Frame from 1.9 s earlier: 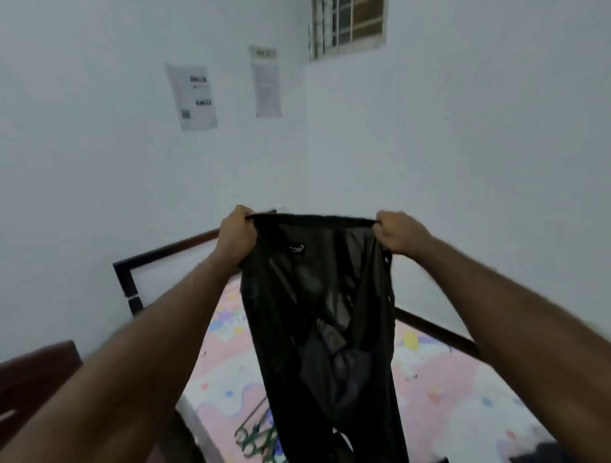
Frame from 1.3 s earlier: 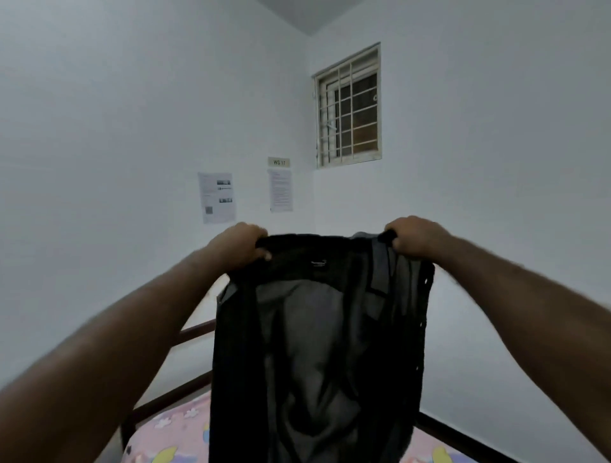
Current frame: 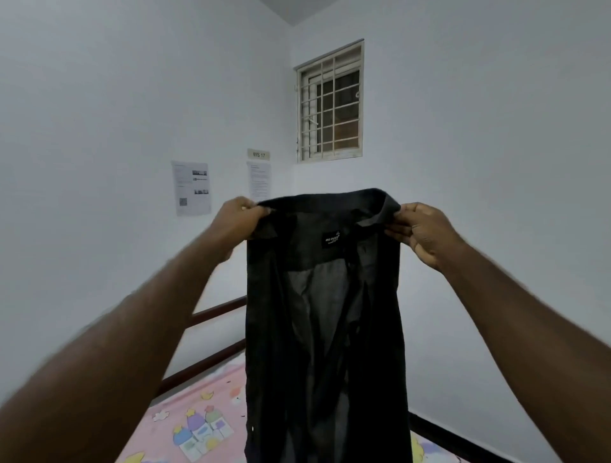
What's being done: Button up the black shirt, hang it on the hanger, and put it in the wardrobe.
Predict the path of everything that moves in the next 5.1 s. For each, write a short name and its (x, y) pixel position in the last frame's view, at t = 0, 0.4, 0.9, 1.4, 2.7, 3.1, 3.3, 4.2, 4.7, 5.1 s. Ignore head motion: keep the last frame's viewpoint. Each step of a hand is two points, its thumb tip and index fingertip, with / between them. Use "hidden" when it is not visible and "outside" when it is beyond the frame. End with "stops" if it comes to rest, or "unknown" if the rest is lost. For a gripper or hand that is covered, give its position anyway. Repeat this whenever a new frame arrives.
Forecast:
black button-up shirt: (325, 334) (330, 422) (337, 417) outside outside outside outside outside outside outside
left hand: (269, 209)/(264, 212) (274, 341)/(280, 346) (254, 318)/(261, 315) outside (242, 446)/outside outside outside outside outside outside
right hand: (393, 217)/(394, 215) (391, 328)/(392, 327) (418, 339)/(408, 326) outside outside outside outside outside outside outside

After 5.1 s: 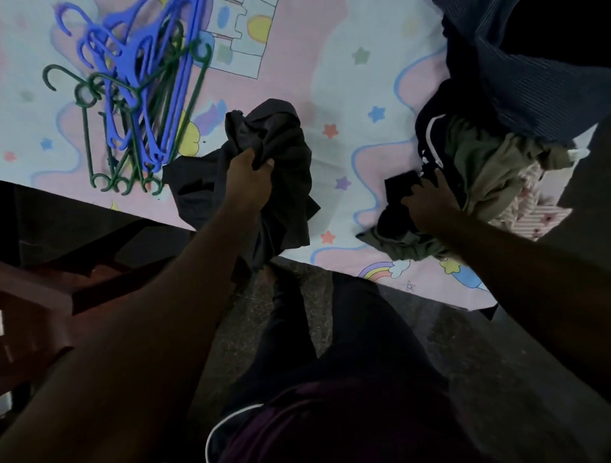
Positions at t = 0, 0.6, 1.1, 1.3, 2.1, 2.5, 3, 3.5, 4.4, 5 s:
black button-up shirt: (263, 181) (232, 219) (42, 272) outside (30, 307) outside (113, 136) (245, 82) (260, 126) (264, 133)
left hand: (269, 157)/(268, 153) (246, 195)/(258, 184) outside outside outside outside outside (219, 221)/(212, 214) (174, 174)/(178, 180) (216, 203)/(191, 196)
right hand: (413, 212)/(406, 201) (225, 170)/(229, 176) (48, 59)/(31, 90) unknown

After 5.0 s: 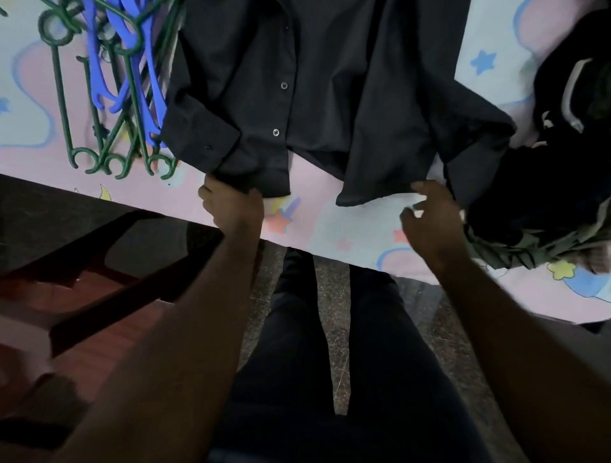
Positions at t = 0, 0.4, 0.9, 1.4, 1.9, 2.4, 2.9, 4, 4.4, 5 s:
black button-up shirt: (329, 86) (331, 85) (332, 65) (336, 72) (338, 91) (338, 129) (336, 132) (348, 125) (348, 125) (353, 137)
green plastic hanger: hidden hidden hidden hidden hidden hidden hidden (151, 39) outside outside
left hand: (252, 189)/(217, 179) (219, 148)/(217, 155) (262, 135)/(262, 136) (202, 142)/(216, 144) (242, 238)/(243, 243) (242, 188)/(224, 186) (254, 224)/(257, 203) (183, 116)/(174, 120) (148, 32)/(146, 40) outside
right hand: (407, 209)/(415, 186) (431, 158)/(427, 165) (406, 140)/(405, 142) (433, 163)/(430, 154) (454, 228)/(440, 203) (416, 166)/(436, 164) (423, 230)/(419, 222) (261, 142)/(270, 93) (254, 46)/(255, 38) outside

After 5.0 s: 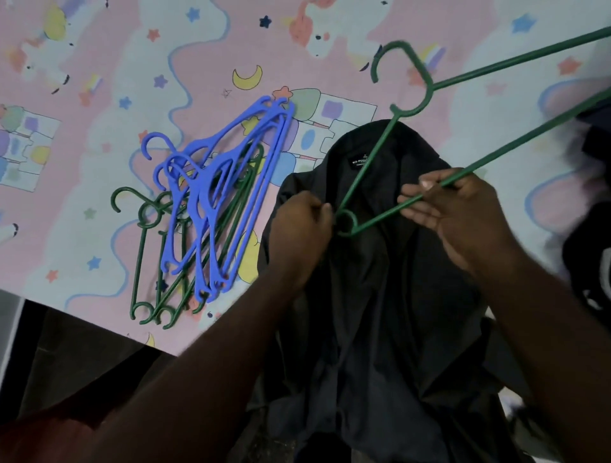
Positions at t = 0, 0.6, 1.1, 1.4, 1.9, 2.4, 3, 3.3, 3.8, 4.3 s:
black button-up shirt: (382, 301) (360, 291) (360, 297) (368, 295) (364, 294) (363, 296) (363, 305) (361, 298) (358, 299) (352, 301)
green plastic hanger: (458, 129) (440, 113) (347, 182) (351, 185) (336, 187) (333, 189) (330, 195) (330, 195) (330, 201) (311, 210)
left hand: (329, 200)/(321, 208) (272, 142)/(275, 146) (336, 215)/(321, 185) (333, 230)/(330, 216) (310, 230)/(314, 220) (308, 231)/(313, 221) (322, 225)/(320, 199) (327, 217)/(324, 204) (331, 225)/(329, 229) (293, 238)/(289, 244)
right hand: (422, 181)/(421, 180) (388, 175)/(385, 171) (379, 213)/(374, 217) (434, 190)/(438, 180) (443, 172)/(439, 177) (426, 173)/(424, 187) (350, 228)/(363, 228) (338, 215)/(360, 228) (380, 233)/(374, 232) (347, 232)/(349, 239)

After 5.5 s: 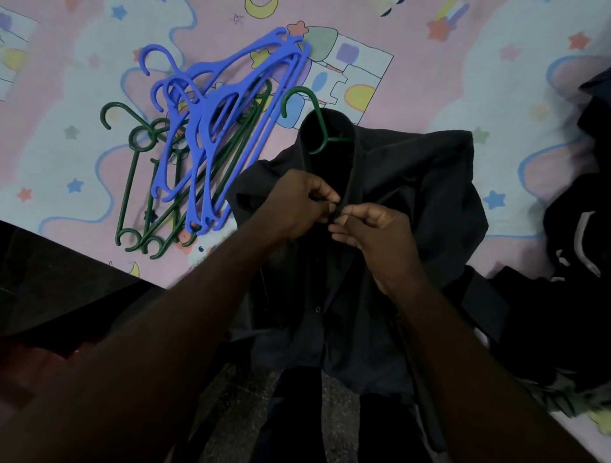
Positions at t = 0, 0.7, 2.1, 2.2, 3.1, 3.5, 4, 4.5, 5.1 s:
black button-up shirt: (348, 258) (344, 254) (356, 238) (356, 236) (353, 238) (352, 237) (350, 241) (351, 239) (355, 235)
green plastic hanger: (331, 153) (326, 146) (321, 143) stops
left hand: (329, 206)/(336, 204) (330, 190)/(331, 196) (319, 241)/(321, 237) (322, 221)/(321, 217) (334, 211)/(333, 209) (336, 206)/(338, 204) (336, 209)/(339, 207) (336, 196)/(339, 205) (342, 219)/(335, 215)
right hand: (343, 218)/(340, 214) (337, 201)/(339, 205) (372, 200)/(372, 203) (366, 205)/(369, 204) (358, 194)/(359, 194) (346, 202)/(346, 202) (352, 210)/(345, 210) (345, 199)/(347, 203) (368, 207)/(368, 202)

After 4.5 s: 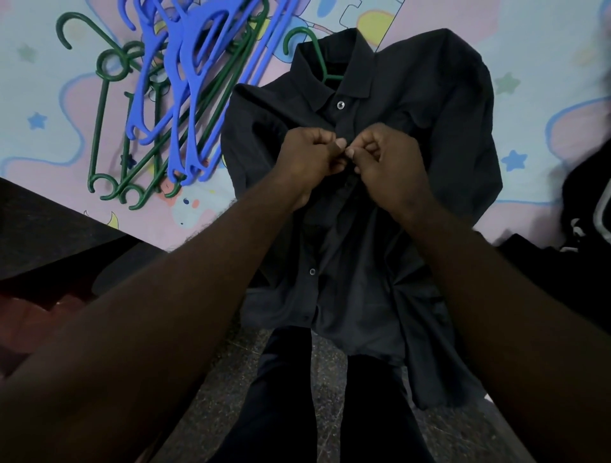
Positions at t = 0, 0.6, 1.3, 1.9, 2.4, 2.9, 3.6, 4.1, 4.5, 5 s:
black button-up shirt: (353, 196) (358, 193) (353, 198) (336, 224) hidden hidden hidden hidden hidden outside
green plastic hanger: (328, 80) (328, 80) (328, 80) (313, 45) hidden hidden hidden hidden hidden (347, 99)
left hand: (340, 146)/(342, 156) (345, 173)/(337, 169) (336, 170)/(324, 164) (333, 182)/(337, 184) unknown
right hand: (350, 149)/(351, 154) (375, 161)/(375, 155) (372, 165)/(368, 167) (341, 173)/(340, 185) unknown

